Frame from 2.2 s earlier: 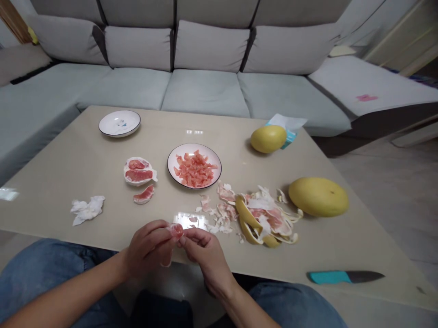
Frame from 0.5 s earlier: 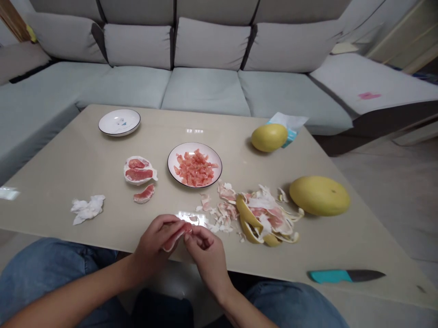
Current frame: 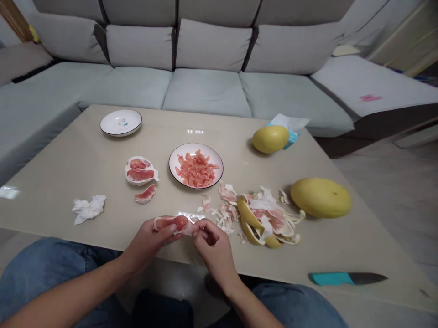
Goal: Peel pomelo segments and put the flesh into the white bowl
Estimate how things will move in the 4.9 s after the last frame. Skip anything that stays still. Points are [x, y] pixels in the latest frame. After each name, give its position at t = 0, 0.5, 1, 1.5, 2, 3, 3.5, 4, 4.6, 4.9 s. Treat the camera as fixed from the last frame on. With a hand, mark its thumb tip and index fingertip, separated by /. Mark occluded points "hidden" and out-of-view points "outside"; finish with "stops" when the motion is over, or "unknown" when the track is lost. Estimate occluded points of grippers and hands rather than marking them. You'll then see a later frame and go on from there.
pink pomelo segment: [172, 224] [169, 225] [171, 225] [176, 229] [175, 229] [174, 240] [173, 238] [174, 236] [178, 234] [169, 218]
left hand: [178, 224]/[182, 220] [180, 230]/[181, 221] [178, 229]/[180, 223] [178, 232]/[179, 228] [176, 230]/[180, 226] [174, 238]/[173, 239] [171, 233]/[173, 236] [173, 232]/[173, 234] [179, 228]/[185, 218] [180, 230]/[182, 225]
right hand: [193, 234]/[195, 234] [183, 231]/[185, 232] [189, 231]/[191, 237] [194, 231]/[197, 238] [189, 233]/[188, 237] [189, 234]/[188, 238] [189, 232]/[189, 236] [191, 230]/[190, 234] [197, 222]/[195, 224] [191, 225]/[191, 225]

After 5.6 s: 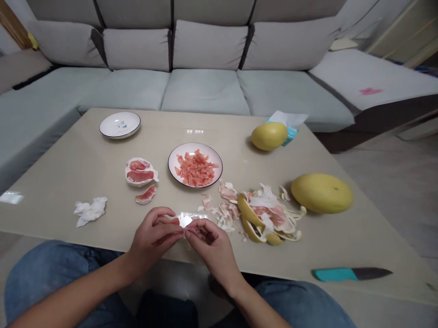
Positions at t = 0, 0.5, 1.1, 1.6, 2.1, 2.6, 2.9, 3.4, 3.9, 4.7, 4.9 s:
pink pomelo segment: [167, 227] [166, 231] [166, 231] [163, 221] [186, 169] [191, 174] [179, 211] [174, 230] [170, 230] [167, 228] [168, 227]
left hand: [179, 234]/[186, 231] [178, 233]/[183, 233] [177, 234]/[182, 235] [175, 221]/[178, 222] [196, 168]/[201, 170] [199, 180]/[198, 166] [188, 217]/[187, 210] [183, 236]/[186, 231] [184, 237]/[185, 235] stops
right hand: [184, 231]/[187, 231] [184, 232]/[187, 229] [191, 235]/[182, 227] [230, 217]/[214, 202] [225, 208]/[218, 198] [223, 212]/[215, 195] [217, 214]/[209, 199] [187, 235]/[183, 228] [187, 235]/[183, 234] [191, 226]/[188, 226] [193, 225]/[188, 226]

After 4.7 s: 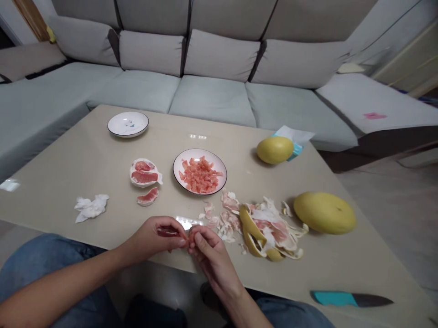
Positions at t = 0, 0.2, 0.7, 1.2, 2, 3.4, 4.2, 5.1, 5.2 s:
pink pomelo segment: [170, 233] [170, 232] [170, 235] [166, 230] [173, 235] [172, 236] [164, 257] stops
left hand: [187, 242]/[185, 239] [187, 242]/[185, 239] [186, 243]/[186, 241] [185, 238]/[183, 236] [183, 244]/[179, 233] [184, 241]/[179, 236] [185, 240]/[185, 236] [182, 242]/[178, 248] [182, 241]/[178, 247]
right hand: [194, 234]/[191, 233] [196, 233]/[191, 232] [192, 238]/[188, 232] [198, 235]/[192, 228] [187, 237]/[184, 230] [195, 231]/[192, 230] [194, 234]/[191, 231] [183, 240]/[184, 242] [182, 240]/[184, 239]

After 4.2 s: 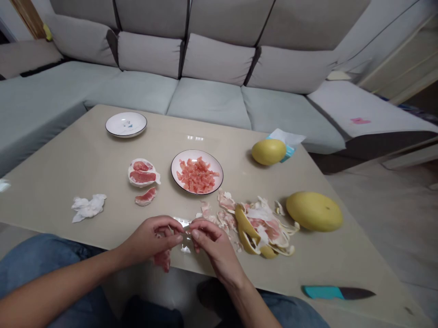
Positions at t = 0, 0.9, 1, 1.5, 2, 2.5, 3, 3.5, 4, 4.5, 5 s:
pink pomelo segment: [162, 255] [161, 258] [161, 258] [160, 260] [160, 262] [161, 263] [159, 266] [158, 243] [176, 234] [189, 233] [180, 236]
left hand: [183, 238]/[183, 234] [180, 240]/[176, 246] [180, 239]/[176, 244] [180, 240]/[176, 243] [181, 241]/[176, 244] [181, 245]/[176, 248] [181, 250]/[177, 249] [177, 223]/[174, 227] [195, 219]/[192, 217] [207, 211]/[202, 220] [188, 218]/[186, 213]
right hand: [191, 231]/[189, 229] [181, 237]/[182, 240] [180, 238]/[182, 237] [184, 244]/[175, 240] [180, 240]/[180, 242] [184, 247]/[180, 247] [181, 254]/[183, 255] [210, 183]/[202, 177] [233, 211]/[227, 203] [223, 218]/[216, 214] [187, 251]/[184, 232]

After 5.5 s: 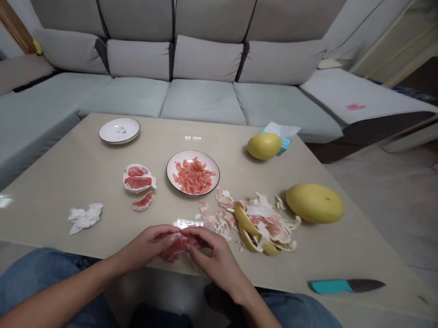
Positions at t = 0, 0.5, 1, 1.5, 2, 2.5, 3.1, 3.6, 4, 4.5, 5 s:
pink pomelo segment: [174, 245] [178, 237] [180, 239] [179, 239] [181, 240] [179, 239] [173, 232] [165, 248] [163, 245] [162, 244] [166, 248]
left hand: [180, 238]/[186, 237] [183, 246]/[182, 235] [184, 247]/[183, 236] [183, 248]/[183, 236] [185, 246]/[182, 239] [178, 236]/[178, 232] [170, 225]/[175, 217] [178, 233]/[181, 233] [182, 243]/[181, 242] [183, 247]/[181, 244] [184, 248]/[182, 251]
right hand: [189, 243]/[181, 233] [196, 244]/[190, 241] [196, 246]/[189, 243] [195, 247]/[188, 241] [192, 246]/[188, 243] [186, 248]/[183, 244] [196, 240]/[194, 248] [191, 243]/[190, 251] [190, 242]/[187, 244] [187, 243]/[184, 248] [188, 248]/[185, 254]

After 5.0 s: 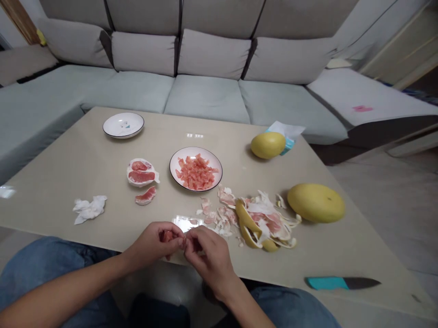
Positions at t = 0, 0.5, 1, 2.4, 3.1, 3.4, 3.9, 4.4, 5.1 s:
pink pomelo segment: [168, 240] [167, 240] [167, 240] [189, 218] [191, 234] [190, 236] [190, 239] [191, 241] [190, 231]
left hand: [187, 240]/[184, 244] [186, 236]/[183, 241] [188, 240]/[185, 245] [210, 217]/[209, 220] [212, 225]/[209, 235] [211, 225]/[207, 233] [211, 224]/[208, 237] [211, 231]/[206, 238] [208, 220]/[203, 228]
right hand: [190, 241]/[187, 246] [187, 236]/[184, 234] [189, 242]/[187, 246] [213, 216]/[208, 219] [216, 222]/[213, 231] [215, 223]/[214, 231] [209, 226]/[207, 229] [215, 229]/[209, 238] [214, 220]/[207, 222]

